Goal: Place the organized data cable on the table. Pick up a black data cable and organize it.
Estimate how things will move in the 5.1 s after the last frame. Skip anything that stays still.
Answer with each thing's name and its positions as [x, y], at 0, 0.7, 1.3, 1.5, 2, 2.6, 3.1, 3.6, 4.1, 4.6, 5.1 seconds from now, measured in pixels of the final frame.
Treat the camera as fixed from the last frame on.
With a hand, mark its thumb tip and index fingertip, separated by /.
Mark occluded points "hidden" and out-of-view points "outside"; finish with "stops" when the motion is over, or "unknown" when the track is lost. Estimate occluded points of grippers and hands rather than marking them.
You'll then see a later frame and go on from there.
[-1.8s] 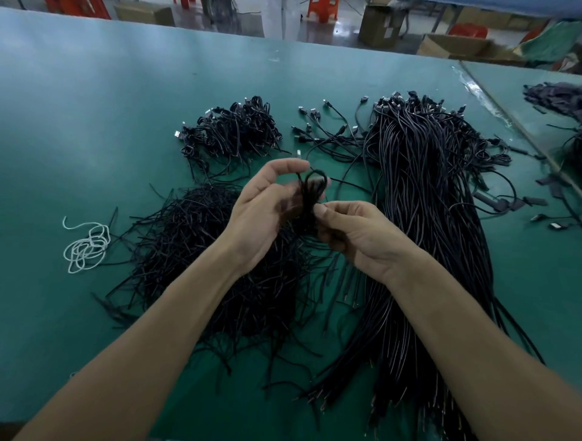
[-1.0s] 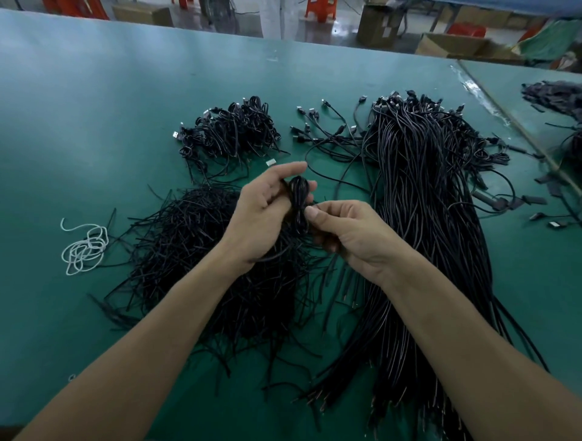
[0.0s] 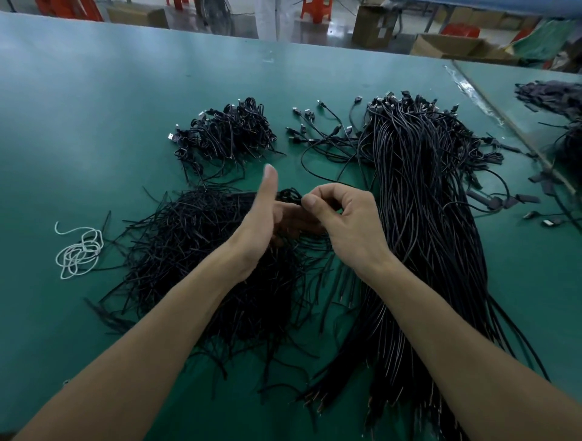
black data cable: [293, 200] [233, 116] [249, 117] hidden hidden hidden hidden hidden hidden hidden hidden
black data cable: hidden hidden [375, 186] [328, 168] [314, 137] [322, 173] [288, 186] [287, 191] [294, 219] [271, 174] [283, 218]
left hand: [275, 166]/[326, 223] [256, 125]/[246, 124] [263, 133]/[241, 91] [304, 166]/[322, 118] [271, 110]/[257, 131] [321, 179]/[291, 192] [287, 119]/[328, 128] [309, 154]/[307, 192] [312, 174]/[321, 217] [260, 120]/[293, 123] [319, 176]/[301, 215]
right hand: [302, 196]/[304, 206] [371, 209]/[382, 201] [374, 184]/[372, 189] [324, 174]/[323, 178] [377, 155]/[382, 171] [335, 175]/[331, 192] [313, 179]/[314, 211] [320, 162]/[324, 183] [303, 196]/[316, 205] [293, 205]/[284, 219] [311, 193]/[320, 191]

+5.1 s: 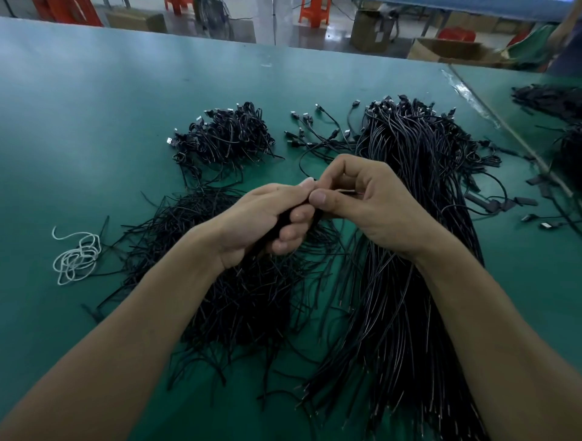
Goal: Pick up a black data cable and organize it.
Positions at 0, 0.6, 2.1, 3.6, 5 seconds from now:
black data cable: [280, 224] [288, 217] [274, 187] [291, 229] [303, 202]
left hand: [316, 181]/[297, 221] [294, 179]/[308, 224] [260, 150]/[304, 177] [312, 237]/[317, 232] [306, 206]/[310, 203]
right hand: [308, 198]/[317, 197] [294, 181]/[298, 190] [294, 199]/[291, 199] [295, 207]/[303, 215] [304, 209]/[301, 218]

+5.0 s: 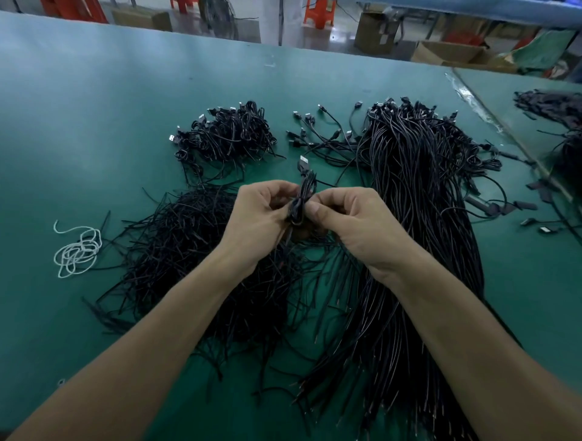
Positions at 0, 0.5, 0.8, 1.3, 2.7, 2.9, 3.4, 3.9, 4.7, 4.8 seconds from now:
black data cable: [302, 200] [317, 191] [312, 192] [317, 215] [214, 121] [235, 129] hidden hidden hidden hidden
black data cable: hidden hidden hidden hidden hidden hidden [301, 164] [310, 177] [284, 193] [275, 184]
left hand: [305, 204]/[309, 201] [322, 220]/[332, 220] [289, 168]/[329, 212] [304, 215]/[325, 200] [232, 129]/[221, 132] [245, 133]/[245, 123] [269, 140]/[275, 149] [306, 173]/[280, 188] [298, 147]/[302, 194] [268, 128]/[301, 150]
right hand: [304, 207]/[300, 215] [321, 190]/[321, 202] [315, 193]/[313, 201] [314, 201]/[307, 212] [382, 221]/[387, 219] [383, 215]/[385, 218] [315, 168]/[326, 199] [315, 209]/[317, 181] [304, 191]/[304, 211] [293, 209]/[294, 230]

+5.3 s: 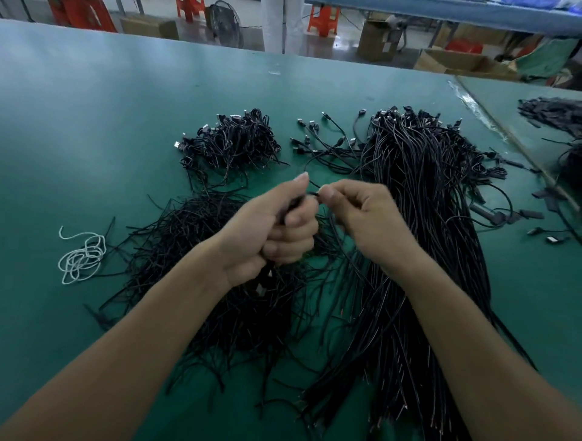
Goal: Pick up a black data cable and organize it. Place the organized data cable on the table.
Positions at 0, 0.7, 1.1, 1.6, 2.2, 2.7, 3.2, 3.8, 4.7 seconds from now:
black data cable: [286, 216] [259, 208] [299, 232] [288, 241] [265, 210] [256, 194] [293, 213] [288, 195] [296, 248]
left hand: [305, 172]/[290, 223] [285, 147]/[281, 181] [311, 191]/[318, 242] [312, 193]/[289, 240] [271, 181]/[277, 221] [261, 171]/[262, 208] [303, 180]/[326, 179] [273, 155]/[318, 188] [315, 285]/[297, 268]
right hand: [320, 188]/[315, 204] [305, 196]/[297, 212] [311, 212]/[314, 224] [310, 209]/[320, 211] [311, 216]/[319, 219] [320, 260]/[329, 261] [300, 209]/[294, 198] [297, 215]/[297, 214] [290, 242]/[294, 239]

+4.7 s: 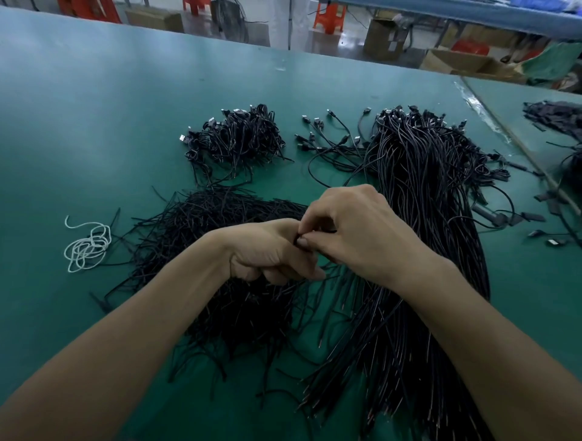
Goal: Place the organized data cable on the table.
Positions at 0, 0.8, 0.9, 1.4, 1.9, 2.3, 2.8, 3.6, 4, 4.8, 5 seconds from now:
black data cable: [300, 242] [320, 187] [305, 193] [302, 203] [309, 201] [315, 229] [320, 193] [236, 118] [239, 117] hidden hidden
black data cable: hidden hidden hidden hidden hidden hidden hidden [338, 229] [332, 219] [334, 175] [333, 184]
left hand: [318, 279]/[301, 262] [309, 200]/[308, 185] [301, 196]/[304, 189] [303, 187]/[314, 192] [305, 207]/[316, 209] [325, 212]/[326, 216] [316, 212]/[321, 224] [247, 123]/[230, 122] [242, 115]/[238, 104] [307, 143]/[300, 157] [280, 121]/[257, 149]
right hand: [295, 236]/[298, 234] [324, 191]/[320, 197] [313, 199]/[311, 206] [312, 211]/[313, 223] [314, 207]/[310, 215] [319, 203]/[315, 210] [325, 192]/[322, 199] [356, 221]/[355, 220] [330, 220]/[350, 226] [368, 187]/[367, 208] [396, 209]/[406, 227]

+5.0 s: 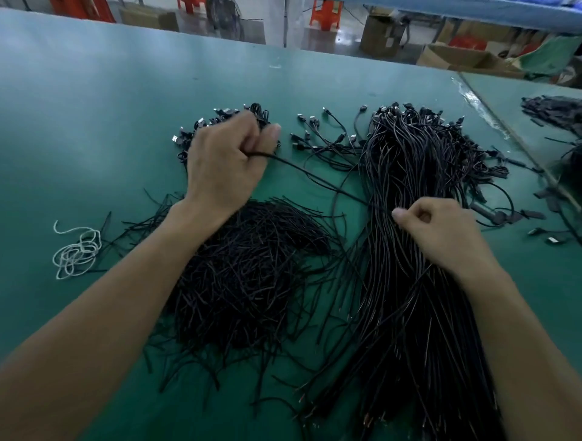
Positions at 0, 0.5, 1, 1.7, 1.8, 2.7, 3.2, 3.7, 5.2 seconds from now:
black data cable: [327, 185] [324, 189] [316, 186] [295, 221] [297, 227] [263, 216] [293, 220] [279, 238] [290, 211]
left hand: [271, 121]/[247, 150] [335, 197]/[294, 193] [325, 201]/[304, 256] [297, 180]/[313, 213] [306, 184]/[314, 240] [291, 163]/[277, 207] [299, 194]/[305, 225] [301, 190]/[276, 232] [281, 190]/[306, 193]
right hand: [393, 209]/[403, 227] [330, 191]/[323, 195] [352, 165]/[337, 174] [298, 211]/[299, 230] [303, 193]/[312, 210] [305, 177]/[302, 198] [302, 220]/[305, 239] [307, 202]/[316, 215] [303, 200]/[294, 193]

